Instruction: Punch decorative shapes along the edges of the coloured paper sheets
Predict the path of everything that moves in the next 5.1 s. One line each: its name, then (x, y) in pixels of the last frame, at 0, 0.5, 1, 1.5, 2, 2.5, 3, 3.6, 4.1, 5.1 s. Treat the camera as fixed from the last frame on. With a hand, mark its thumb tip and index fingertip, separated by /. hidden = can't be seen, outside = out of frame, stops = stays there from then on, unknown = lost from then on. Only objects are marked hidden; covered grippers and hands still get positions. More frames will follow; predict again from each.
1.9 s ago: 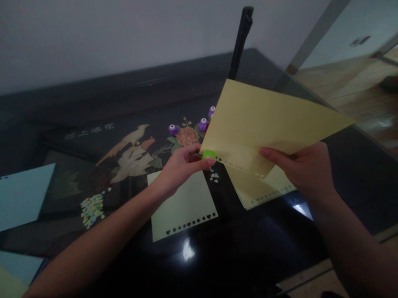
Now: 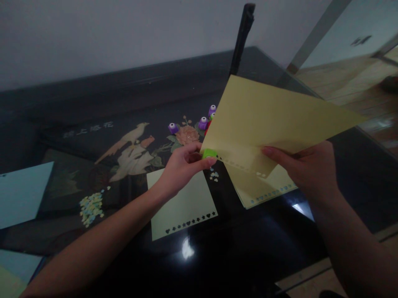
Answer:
green craft punch: (210, 155) (211, 156) (214, 157) (214, 169) (211, 177) (210, 177) (208, 175) (206, 173) (208, 172) (201, 164)
left hand: (218, 161)/(213, 156) (218, 161)/(215, 158) (220, 164)/(217, 158) (217, 181)/(222, 170) (209, 186)/(221, 171) (210, 184)/(218, 171) (203, 181)/(218, 167) (204, 180)/(217, 167) (201, 179)/(218, 173) (202, 172)/(211, 162)
right hand: (261, 150)/(263, 143) (261, 150)/(264, 143) (262, 149)/(264, 142) (263, 150)/(264, 140) (263, 147)/(267, 136) stops

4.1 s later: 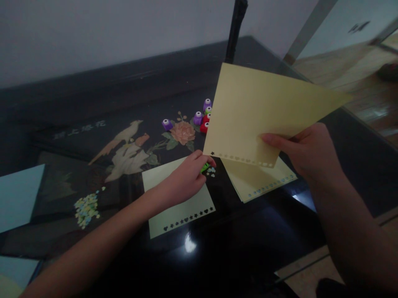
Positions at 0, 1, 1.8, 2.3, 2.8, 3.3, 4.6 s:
yellow paper sheet: (258, 113) (261, 112) (287, 97) (299, 110) (284, 118) (254, 145) (260, 160)
green craft punch: (205, 167) (197, 160) (197, 152) (197, 128) (197, 124) hidden (195, 124)
left hand: (197, 175)/(214, 168) (198, 168)/(207, 157) (200, 141)/(205, 146) (197, 131)/(199, 126) (198, 127)/(201, 120) (213, 118)/(219, 109) (220, 144)/(223, 144)
right hand: (261, 138)/(263, 127) (262, 137)/(264, 127) (276, 123)/(276, 118) (283, 135)/(281, 132) (276, 140)/(274, 139) (258, 155)/(255, 152) (271, 151)/(269, 141)

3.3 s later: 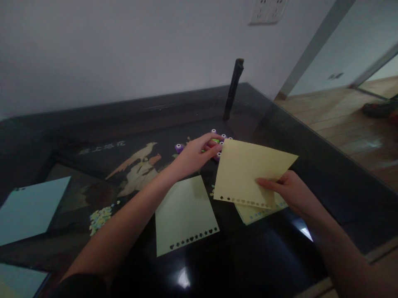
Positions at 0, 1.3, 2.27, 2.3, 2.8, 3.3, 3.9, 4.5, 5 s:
yellow paper sheet: (251, 171) (257, 185) (253, 188) (253, 188) (253, 189) (240, 194) stops
left hand: (219, 147)/(223, 140) (224, 168)/(226, 168) (222, 171)/(225, 171) (222, 171)/(225, 170) (222, 171)/(225, 171) (211, 177)/(215, 174) (165, 197)/(163, 186) (165, 200)/(166, 188) (163, 204)/(161, 204)
right hand: (256, 180)/(254, 177) (267, 176)/(265, 168) (264, 179)/(263, 167) (264, 179)/(263, 167) (265, 179)/(262, 168) (265, 178)/(262, 171) (206, 183)/(201, 178) (202, 186)/(194, 178) (198, 187)/(200, 184)

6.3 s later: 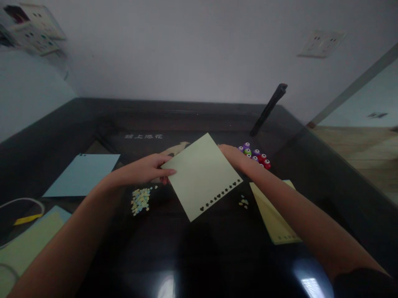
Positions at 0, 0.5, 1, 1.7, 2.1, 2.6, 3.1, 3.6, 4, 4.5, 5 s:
pale green paper sheet: (201, 175) (214, 162) (225, 172) (222, 170) (224, 170) (226, 171) stops
purple craft punch: hidden hidden (258, 204) (253, 206) (251, 208) stops
left hand: (176, 174)/(175, 179) (191, 172)/(188, 175) (208, 186)/(206, 189) (205, 186)/(204, 187) (206, 187)/(204, 189) (209, 190)/(207, 191) (209, 190)/(207, 193) stops

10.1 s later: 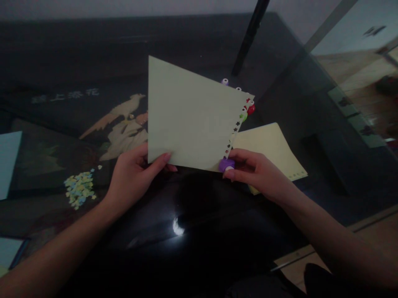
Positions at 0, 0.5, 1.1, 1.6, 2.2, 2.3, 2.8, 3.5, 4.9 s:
pale green paper sheet: (192, 118) (183, 111) (184, 112) (185, 113) (183, 118) (177, 116) (166, 108) (169, 113) (268, 153)
purple craft punch: (227, 166) (233, 167) (234, 170) (232, 166) (240, 155) (241, 153) (241, 132) (215, 117) (215, 116)
left hand: (171, 155)/(169, 160) (163, 148)/(163, 149) (165, 148)/(163, 149) (164, 149)/(164, 149) (162, 146)/(163, 147) (160, 144)/(161, 144) (153, 139)/(153, 133) (151, 135)/(150, 124) (235, 134)/(241, 124)
right hand: (222, 175)/(220, 163) (232, 174)/(219, 155) (235, 181)/(219, 152) (232, 173)/(218, 153) (235, 159)/(230, 151) (235, 160)/(231, 148) (235, 137)/(233, 129) (212, 120)/(212, 110) (303, 152)/(300, 136)

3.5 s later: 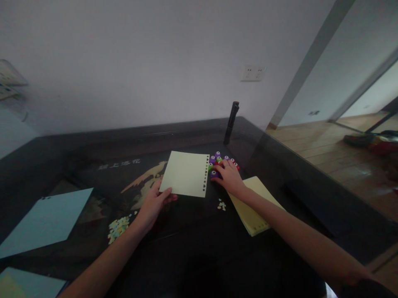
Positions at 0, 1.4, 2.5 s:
pale green paper sheet: (186, 174) (255, 199) (256, 204)
left hand: (175, 188)/(173, 181) (228, 185)/(232, 179) (232, 191)/(234, 185)
right hand: (212, 176)/(212, 170) (276, 197)/(273, 185) (277, 199)/(274, 191)

